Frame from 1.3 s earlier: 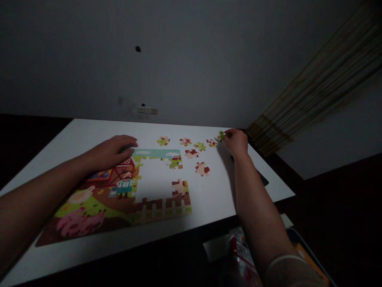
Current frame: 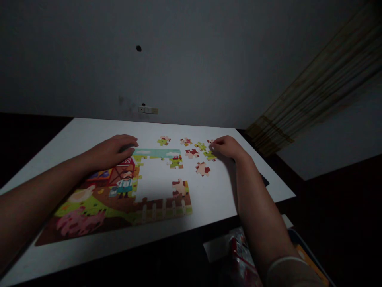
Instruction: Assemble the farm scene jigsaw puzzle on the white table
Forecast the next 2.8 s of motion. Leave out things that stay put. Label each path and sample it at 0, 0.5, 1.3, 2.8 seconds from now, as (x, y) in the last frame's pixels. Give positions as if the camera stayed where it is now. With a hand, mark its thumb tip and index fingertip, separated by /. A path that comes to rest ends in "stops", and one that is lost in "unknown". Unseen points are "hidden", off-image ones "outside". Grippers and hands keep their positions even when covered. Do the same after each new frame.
cream puzzle piece with dark brown spots: (210, 142) (211, 143) (193, 149) (177, 173)
right hand: (213, 145)/(213, 149) (213, 145)/(214, 144) (199, 146)/(198, 136) (181, 175)/(178, 169)

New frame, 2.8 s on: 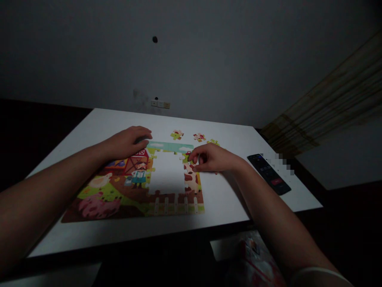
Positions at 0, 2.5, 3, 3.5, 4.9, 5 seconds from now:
pink puzzle piece with red-brown patches: hidden (202, 150) hidden hidden (198, 143) (197, 144)
right hand: (194, 170)/(191, 164) (207, 152)/(203, 150) unknown

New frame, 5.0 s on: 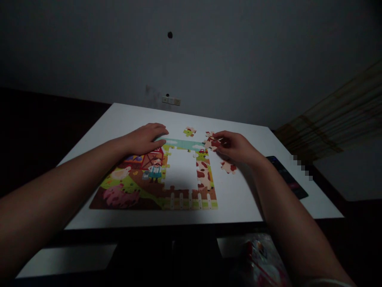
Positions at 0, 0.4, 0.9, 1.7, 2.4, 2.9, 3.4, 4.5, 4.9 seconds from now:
pink puzzle piece with red-brown patches: (211, 143) (214, 141) (226, 142) (241, 143) (239, 143) (238, 143) (238, 143) hidden hidden

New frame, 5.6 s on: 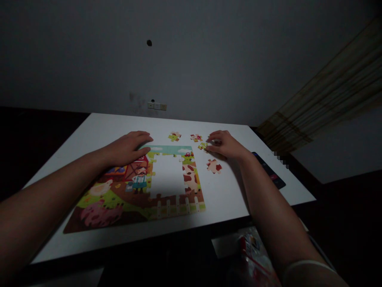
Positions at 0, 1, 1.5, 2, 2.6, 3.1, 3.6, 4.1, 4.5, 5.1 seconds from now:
green grass puzzle piece: (221, 153) (221, 153) (221, 153) (221, 153) (221, 153) (221, 153) (221, 153) (220, 153) (221, 154) (181, 155)
right hand: (211, 147)/(208, 142) (221, 174)/(211, 162) (213, 167)/(212, 163) (215, 147)/(211, 148) (222, 143)/(223, 143) (220, 144)/(222, 143) unknown

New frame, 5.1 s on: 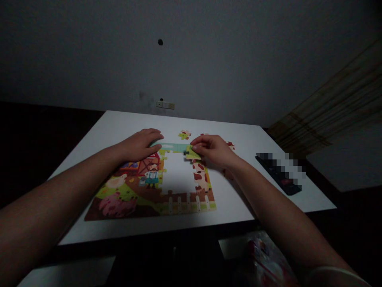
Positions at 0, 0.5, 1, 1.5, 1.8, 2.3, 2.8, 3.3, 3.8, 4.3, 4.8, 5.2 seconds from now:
green grass puzzle piece: (192, 153) (188, 160) (186, 158) (185, 158) (185, 158) (185, 158) (185, 158) (185, 158) (185, 158) (185, 158) hidden hidden
pink puzzle piece with red-brown patches: (231, 146) (231, 146) (231, 146) (231, 146) (231, 146) (229, 144) (220, 142) (227, 143) (226, 145) (225, 147) stops
light green puzzle piece with pink tip: (214, 147) (214, 147) (214, 147) (214, 147) (214, 147) (214, 147) (214, 147) (214, 147) (213, 147) (212, 142) (170, 157) (166, 156)
right hand: (195, 149)/(192, 147) (197, 165)/(190, 153) (193, 164)/(188, 155) (192, 163)/(188, 155) (197, 155)/(192, 153) (233, 151)/(227, 144) (224, 141)/(222, 132) (232, 141)/(228, 136) (216, 151)/(215, 142) (216, 146)/(218, 142) (175, 155)/(173, 152) (171, 157)/(170, 152)

